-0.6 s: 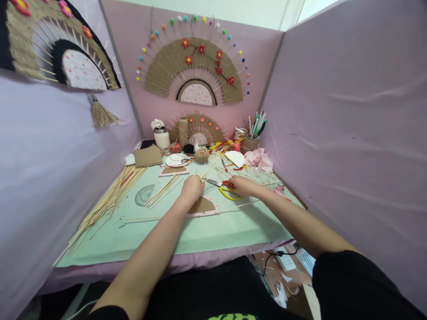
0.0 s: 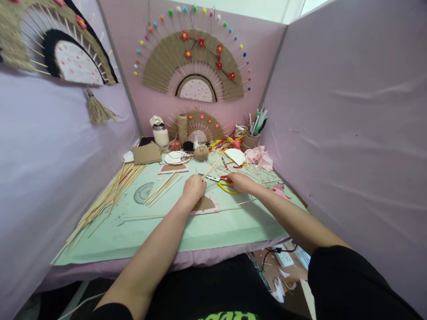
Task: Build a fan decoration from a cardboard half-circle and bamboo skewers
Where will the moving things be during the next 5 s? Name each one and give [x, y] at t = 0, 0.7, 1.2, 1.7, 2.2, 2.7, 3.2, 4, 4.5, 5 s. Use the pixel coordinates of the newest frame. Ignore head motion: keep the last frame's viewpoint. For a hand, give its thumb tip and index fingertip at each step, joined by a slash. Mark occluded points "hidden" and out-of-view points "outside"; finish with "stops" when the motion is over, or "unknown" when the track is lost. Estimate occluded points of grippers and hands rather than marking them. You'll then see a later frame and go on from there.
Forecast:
small bunch of bamboo skewers: [209, 171] [211, 173] [209, 173] [179, 159] [174, 159] [202, 173] [171, 162] [173, 159] [175, 160] [177, 160]
bamboo skewer: hidden hidden hidden hidden hidden [206, 171] [210, 179] [206, 183] stops
left hand: [202, 181]/[201, 184] [201, 184]/[201, 185] [202, 181]/[200, 182] [184, 170]/[184, 175] [183, 170]/[185, 173] [208, 180]/[211, 184] [180, 166]/[186, 170] [183, 167]/[188, 171] stops
right hand: [229, 184]/[229, 183] [228, 185]/[227, 182] [229, 185]/[227, 182] [228, 185]/[227, 181] [206, 185]/[202, 180] [205, 171]/[205, 174] [210, 174]/[211, 168] [208, 184]/[207, 180] [204, 194]/[204, 190] [204, 195]/[204, 192]

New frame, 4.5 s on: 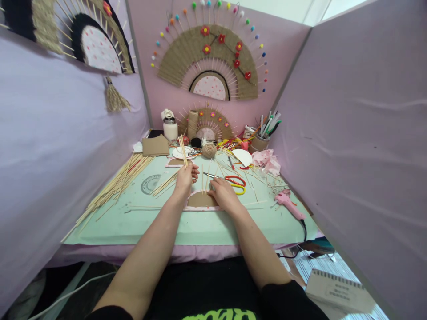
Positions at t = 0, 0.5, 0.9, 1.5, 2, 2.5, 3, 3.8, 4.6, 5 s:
small bunch of bamboo skewers: [184, 155] [186, 155] [192, 157] [193, 156] [193, 157] [193, 157] [193, 157] [203, 159] [209, 165] [197, 158]
bamboo skewer: hidden hidden hidden hidden hidden hidden hidden hidden [221, 167] [224, 179]
left hand: [192, 162]/[196, 167] [193, 164]/[198, 169] [195, 167]/[199, 173] [196, 166]/[200, 173] [196, 166]/[199, 173] [196, 167]/[199, 173] [196, 167]/[199, 173] [206, 168]/[208, 176] [216, 175]/[214, 182] [200, 168]/[203, 174]
right hand: [209, 191]/[210, 187] [209, 192]/[210, 189] [210, 185]/[205, 182] [207, 186]/[207, 189] [208, 186]/[207, 188] [210, 190]/[210, 190] [211, 190]/[211, 190] [213, 178]/[211, 175] [221, 164]/[224, 168] [223, 177]/[227, 167]

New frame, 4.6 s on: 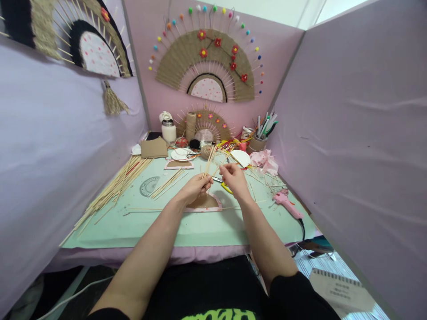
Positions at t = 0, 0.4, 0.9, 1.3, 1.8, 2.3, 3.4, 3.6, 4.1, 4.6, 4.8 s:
small bunch of bamboo skewers: [207, 166] [196, 159] stops
bamboo skewer: [220, 168] [222, 180] [219, 183] stops
left hand: [214, 176]/[213, 183] [198, 169]/[202, 176] [199, 170]/[202, 176] stops
right hand: [219, 166]/[222, 170] [222, 178]/[225, 168] [221, 183]/[219, 184] [219, 182]/[218, 183] [211, 192]/[217, 184] [211, 193]/[214, 185] [209, 193]/[211, 181] [211, 191]/[213, 181] [213, 192]/[214, 187] [213, 191]/[214, 186] [215, 188]/[215, 183]

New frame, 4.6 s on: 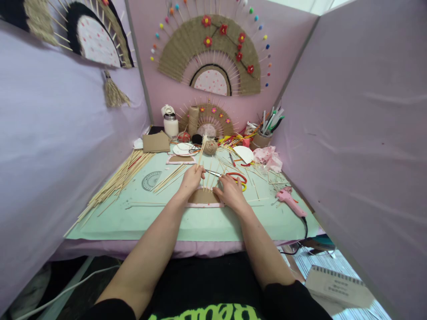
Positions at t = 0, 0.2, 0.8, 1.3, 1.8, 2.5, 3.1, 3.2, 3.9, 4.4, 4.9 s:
small bunch of bamboo skewers: [202, 155] [201, 155] [217, 171] [212, 166] [198, 154] [199, 155] [199, 155] [199, 155] [199, 155] [199, 155] [213, 164]
bamboo skewer: hidden hidden [223, 168] [234, 163] [227, 180] [223, 182] [223, 183] [223, 183] [223, 183] [222, 183] hidden
left hand: [202, 166]/[205, 172] [204, 165]/[206, 172] [222, 177]/[223, 185] [219, 173]/[216, 181] [203, 165]/[206, 171] [201, 164]/[205, 170] [201, 165]/[205, 171] [202, 165]/[206, 170] [202, 165]/[206, 171] [202, 165]/[206, 170] [217, 171]/[219, 181]
right hand: [215, 187]/[216, 182] [217, 184]/[217, 178] [221, 168]/[222, 174] [231, 165]/[230, 165] [227, 180]/[223, 183] [224, 186]/[219, 188] [223, 186]/[220, 188] [223, 186]/[221, 188] [223, 186]/[221, 188] [222, 186]/[221, 188] [228, 173]/[221, 172]

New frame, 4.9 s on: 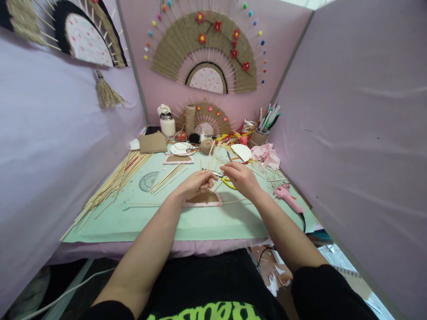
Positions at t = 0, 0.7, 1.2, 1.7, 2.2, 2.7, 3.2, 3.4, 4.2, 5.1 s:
small bunch of bamboo skewers: [209, 163] [214, 182] [186, 153] [185, 152] [186, 152] [202, 155] [218, 179] [219, 183] [204, 159] [203, 154]
red and grey pen: [230, 157] [230, 157] [230, 157] [230, 157] [230, 157] [230, 157] [230, 157] [230, 157] [236, 156] [256, 201]
bamboo skewer: hidden [223, 175] [231, 184] [229, 184] stops
left hand: [214, 170]/[216, 179] [218, 178]/[221, 191] [194, 159]/[200, 166] [195, 158]/[200, 166] [195, 160]/[201, 166] [208, 165]/[211, 174] [221, 181]/[220, 194] [225, 187]/[222, 200] [209, 167]/[212, 177] [208, 166]/[210, 175]
right hand: [225, 172]/[218, 171] [223, 177]/[218, 179] [234, 181]/[234, 184] [232, 181]/[231, 183] [252, 172]/[247, 173] [235, 175]/[232, 175] [238, 174]/[235, 173] [234, 183]/[228, 179] [240, 160]/[241, 157] [262, 209]/[259, 209]

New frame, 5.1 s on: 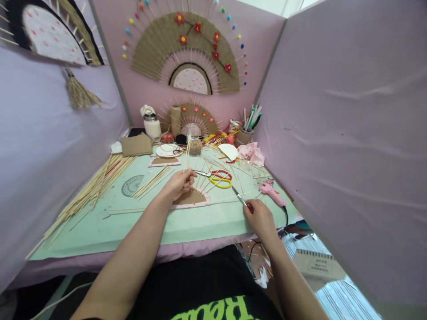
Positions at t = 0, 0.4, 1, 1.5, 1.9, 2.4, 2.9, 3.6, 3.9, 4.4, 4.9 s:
small bunch of bamboo skewers: [188, 156] [188, 156] [202, 174] [207, 184] [197, 169] [194, 160] [195, 161] [222, 189] [220, 189] [220, 196] [219, 196]
left hand: [194, 167]/[196, 175] [195, 168]/[197, 176] [205, 178]/[204, 188] [214, 191]/[207, 201] [202, 177]/[202, 183] [197, 171]/[198, 177] [198, 171]/[198, 177] [218, 189]/[214, 197] [210, 186]/[211, 191] [201, 199]/[203, 200] [198, 201]/[201, 201]
right hand: [248, 206]/[245, 206] [245, 203]/[242, 202] [248, 203]/[248, 201] [219, 194]/[215, 191] [222, 184]/[221, 189] [224, 187]/[223, 190] [224, 187]/[223, 190] [230, 182]/[224, 181] [232, 184]/[230, 189] [235, 189]/[232, 193] [234, 191]/[233, 194]

